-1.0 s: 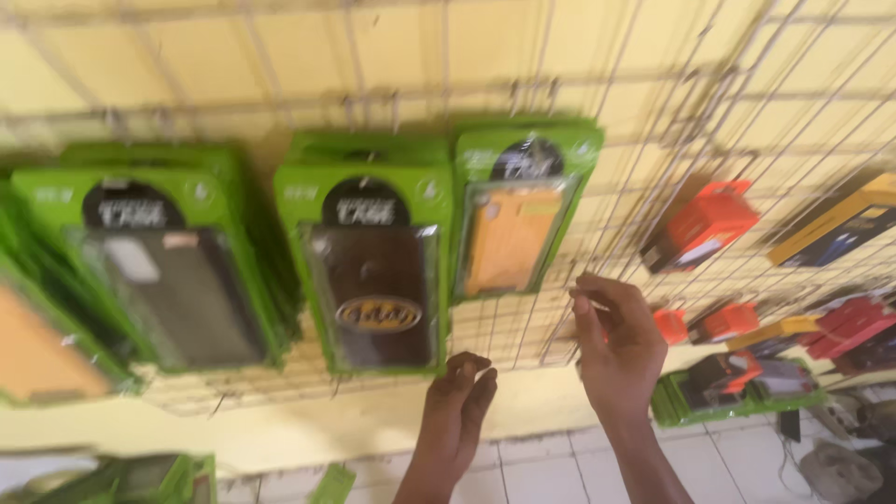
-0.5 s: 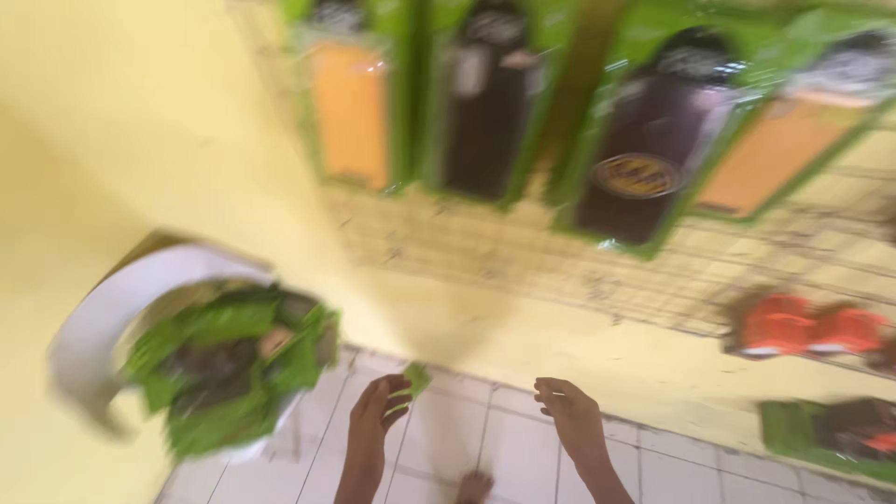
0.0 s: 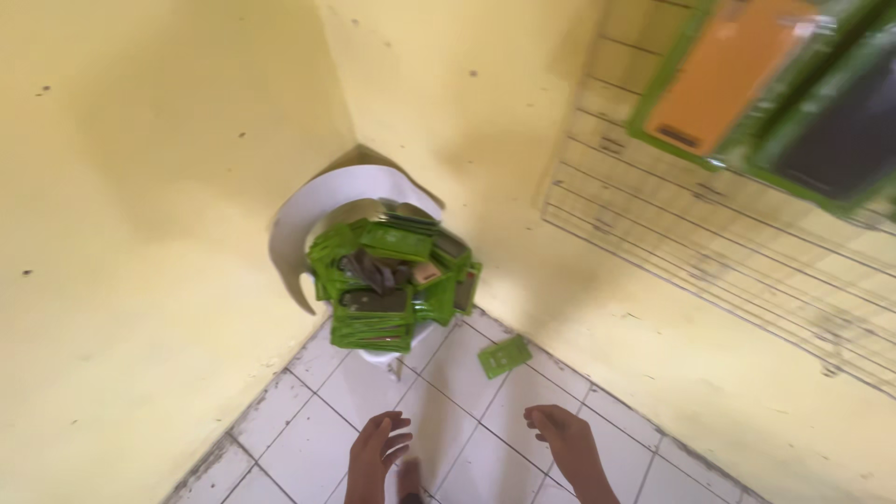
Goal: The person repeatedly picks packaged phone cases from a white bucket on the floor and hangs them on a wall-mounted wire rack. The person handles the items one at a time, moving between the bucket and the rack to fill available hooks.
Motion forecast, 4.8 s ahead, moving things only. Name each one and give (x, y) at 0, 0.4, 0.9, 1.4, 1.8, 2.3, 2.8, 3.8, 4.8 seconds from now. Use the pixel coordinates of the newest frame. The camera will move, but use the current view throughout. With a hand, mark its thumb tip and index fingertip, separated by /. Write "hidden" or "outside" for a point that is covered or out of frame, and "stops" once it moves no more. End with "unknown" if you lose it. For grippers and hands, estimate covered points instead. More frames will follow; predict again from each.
green packaged black phone case: (396, 241) (396, 241) (396, 241) (396, 241) (404, 234) (374, 206) (332, 235) (301, 166) (305, 158)
dark brown wiping cloth: (375, 270) (375, 270) (375, 270) (385, 265) (388, 266) (419, 251) (362, 202) (292, 128) (285, 93)
left hand: (385, 422)/(399, 416) (308, 362)/(323, 358) (327, 281)/(331, 280) (362, 229)/(352, 223) (367, 232)/(365, 233) (322, 216)/(322, 216) (304, 200)/(319, 206) (267, 127)/(296, 124) (266, 106)/(292, 102)
right hand: (539, 417)/(530, 415) (435, 342)/(433, 342) (375, 286)/(384, 279) (365, 271)/(373, 248) (373, 274)/(376, 257) (407, 248)/(418, 235) (342, 211)/(366, 190) (272, 154)/(258, 129) (274, 114)/(245, 81)

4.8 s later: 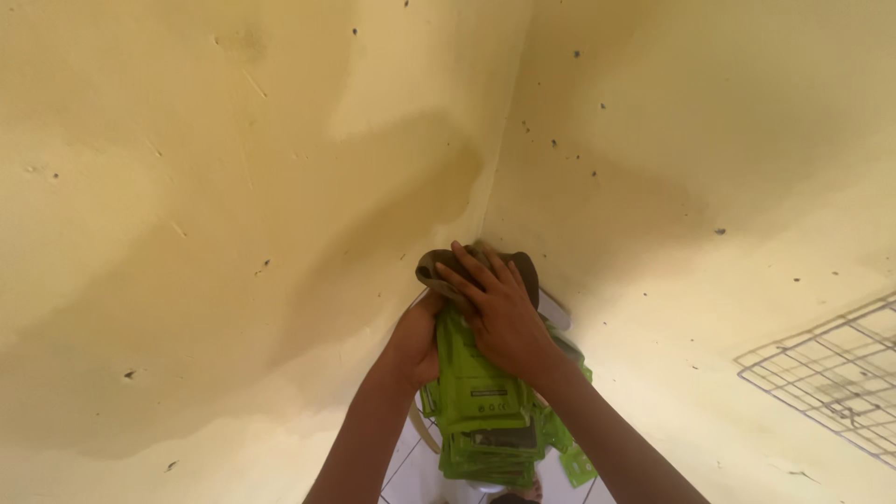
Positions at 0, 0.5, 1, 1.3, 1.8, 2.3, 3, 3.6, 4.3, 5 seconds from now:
green packaged black phone case: (479, 350) (466, 333) (440, 323) (500, 340) (496, 374) (484, 361) (497, 344) (457, 345) (411, 462) outside
dark brown wiping cloth: (476, 276) (484, 352) (532, 415) (531, 366) (558, 370) (584, 375) (515, 346) (504, 438) (489, 361) (518, 425)
left hand: (445, 285)/(475, 280) (431, 281)/(463, 282) (412, 271)/(442, 265) (473, 312)/(495, 290) (448, 299)/(481, 297) (437, 293)/(481, 294) (451, 278)/(480, 259) (405, 284)/(435, 267) (377, 408)/(401, 410) outside
right hand: (466, 309)/(438, 267) (466, 391)/(445, 349) (533, 404)/(525, 387) (496, 359)/(509, 333) (549, 367)/(524, 364) (614, 357)/(587, 347) (481, 395)/(462, 334) (502, 500)/(486, 444) (475, 412)/(480, 381) outside

